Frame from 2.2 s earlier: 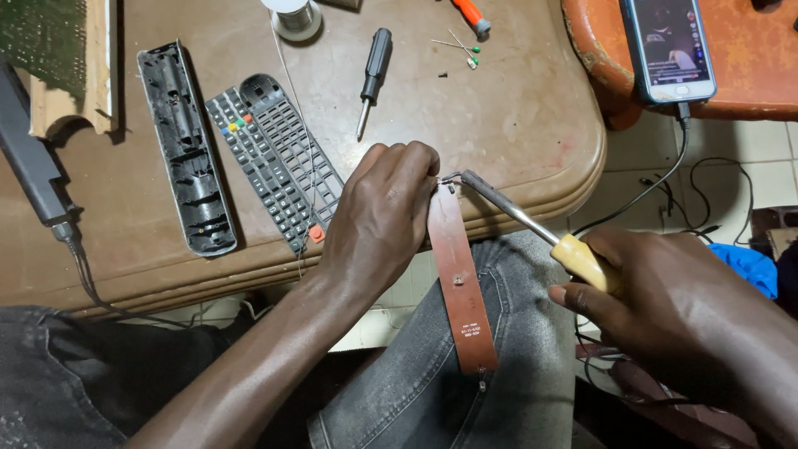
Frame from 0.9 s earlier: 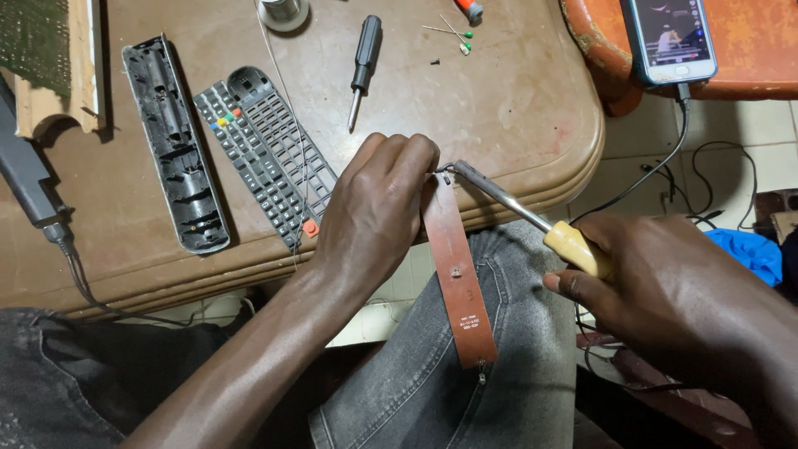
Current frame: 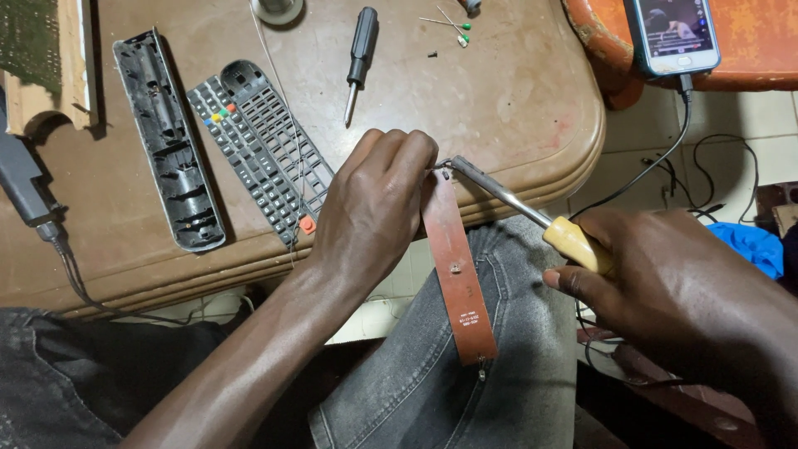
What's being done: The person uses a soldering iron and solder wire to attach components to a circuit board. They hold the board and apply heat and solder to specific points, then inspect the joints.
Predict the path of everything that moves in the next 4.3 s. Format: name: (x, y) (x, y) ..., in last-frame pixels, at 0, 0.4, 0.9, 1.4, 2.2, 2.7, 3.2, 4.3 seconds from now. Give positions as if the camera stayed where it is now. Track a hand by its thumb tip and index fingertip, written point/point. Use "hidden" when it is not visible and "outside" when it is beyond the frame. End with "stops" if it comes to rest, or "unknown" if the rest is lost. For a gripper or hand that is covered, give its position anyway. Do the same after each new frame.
soldering iron with yellow handle: (541, 221) (540, 221) (542, 220) (545, 218) (550, 179) (543, 164) (565, 144) (513, 84)
long reddish-brown circuit board: (456, 266) (456, 266) (457, 266) (459, 264) (463, 266) (490, 269) (487, 273) (455, 309)
left hand: (414, 174)/(420, 172) (410, 173)/(419, 174) (410, 169)/(424, 174) (422, 165)/(433, 162) (419, 159)/(424, 147) (496, 288)/(468, 290) (474, 294)/(474, 295) (440, 336)/(441, 336)
right hand: (549, 277)/(597, 283) (550, 278)/(599, 284) (549, 278)/(601, 283) (551, 274)/(604, 285) (545, 235)/(590, 262) (523, 223)/(539, 236) (541, 203)/(560, 202) (505, 147)/(531, 125)

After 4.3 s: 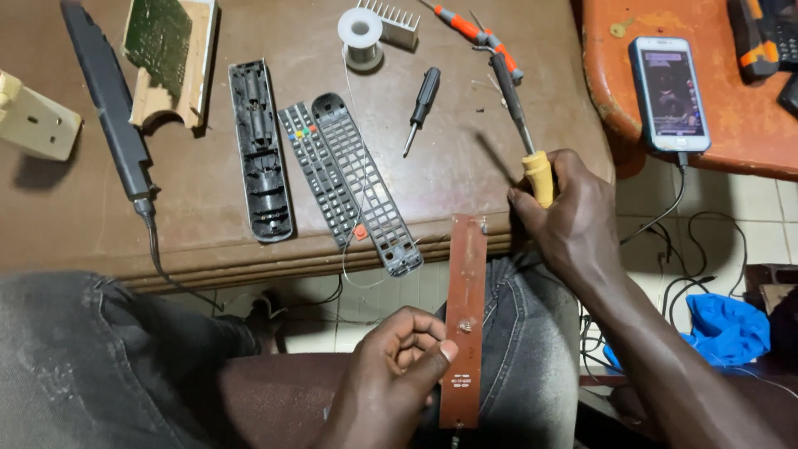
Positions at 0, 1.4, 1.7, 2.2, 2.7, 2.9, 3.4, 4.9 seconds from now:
soldering iron with yellow handle: (529, 145) (604, 94) (563, 106) (552, 110) (544, 114) (539, 117) (542, 115) (545, 121)
long reddish-brown circuit board: (465, 322) (435, 285) (438, 266) (443, 269) (446, 270) (441, 265) (437, 274) (499, 284)
small metal battery spring: hidden (500, 196) (468, 201) (469, 202) (467, 201) (466, 202) hidden (484, 201)
left hand: (450, 343)/(450, 345) (437, 243)/(453, 253) (441, 298)/(450, 267) (443, 302)/(462, 204) (451, 281)/(470, 209) (435, 255)/(470, 201) (423, 236)/(470, 202) (478, 239)/(472, 191)
right hand: (518, 193)/(541, 179) (512, 183)/(543, 166) (485, 204)/(514, 176) (485, 204)/(512, 176) (478, 205)/(502, 178) (477, 205)/(500, 180) (478, 207)/(500, 177) (511, 188)/(528, 186)

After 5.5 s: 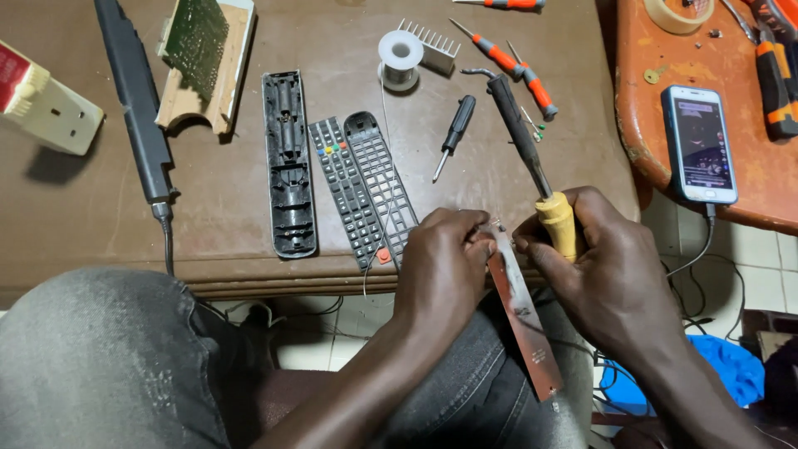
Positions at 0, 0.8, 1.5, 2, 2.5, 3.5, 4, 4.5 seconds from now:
soldering iron with yellow handle: (542, 182) (562, 170) (611, 166) (612, 294) (581, 296) (567, 294) stops
left hand: (492, 244)/(490, 216) (501, 240)/(519, 228) (475, 206)/(493, 202) (476, 216)/(485, 216) (468, 218)/(471, 230) (470, 220)/(470, 232) stops
right hand: (529, 245)/(543, 227) (523, 236)/(549, 228) (571, 242)/(603, 242) (616, 342)/(623, 340) (592, 341)/(607, 346) (583, 339)/(601, 357) stops

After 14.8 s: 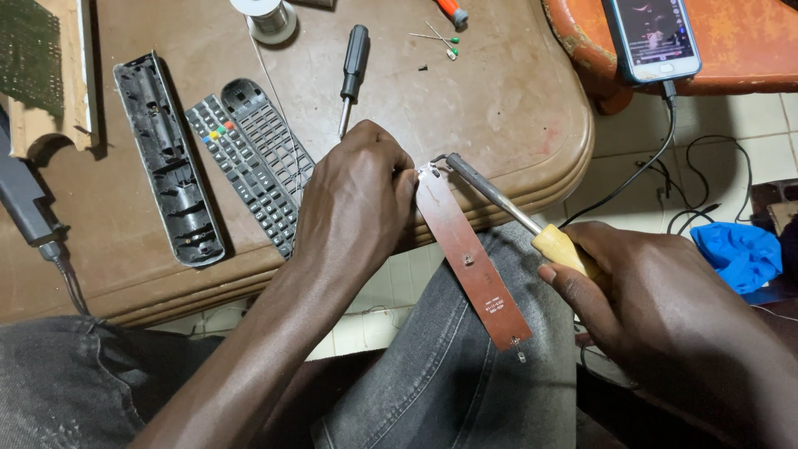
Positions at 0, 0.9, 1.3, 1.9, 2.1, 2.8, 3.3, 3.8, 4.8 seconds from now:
soldering iron with yellow handle: (531, 226) (530, 226) (532, 223) (528, 178) (544, 153) (629, 178) (660, 210) (684, 210) (652, 214)
long reddish-brown circuit board: (469, 258) (469, 257) (471, 257) (493, 244) (485, 238) (509, 286) (474, 314) (512, 324) (522, 321)
small metal battery spring: hidden hidden hidden hidden hidden hidden (505, 318) (526, 335) (536, 327)
left hand: (406, 171)/(403, 181) (411, 171)/(401, 182) (426, 193)/(409, 153) (454, 266)/(434, 257) (435, 232)/(394, 211) (498, 328)/(502, 282) (505, 322)/(497, 269) (514, 319)/(516, 292) (516, 320)/(527, 308)
right hand: (547, 271)/(576, 293) (545, 270)/(576, 292) (546, 266)/(566, 280) (511, 245)/(534, 227) (504, 245)/(516, 221) (560, 304)/(568, 257) (614, 309)/(613, 286) (569, 352)/(598, 292) (563, 351)/(586, 291)

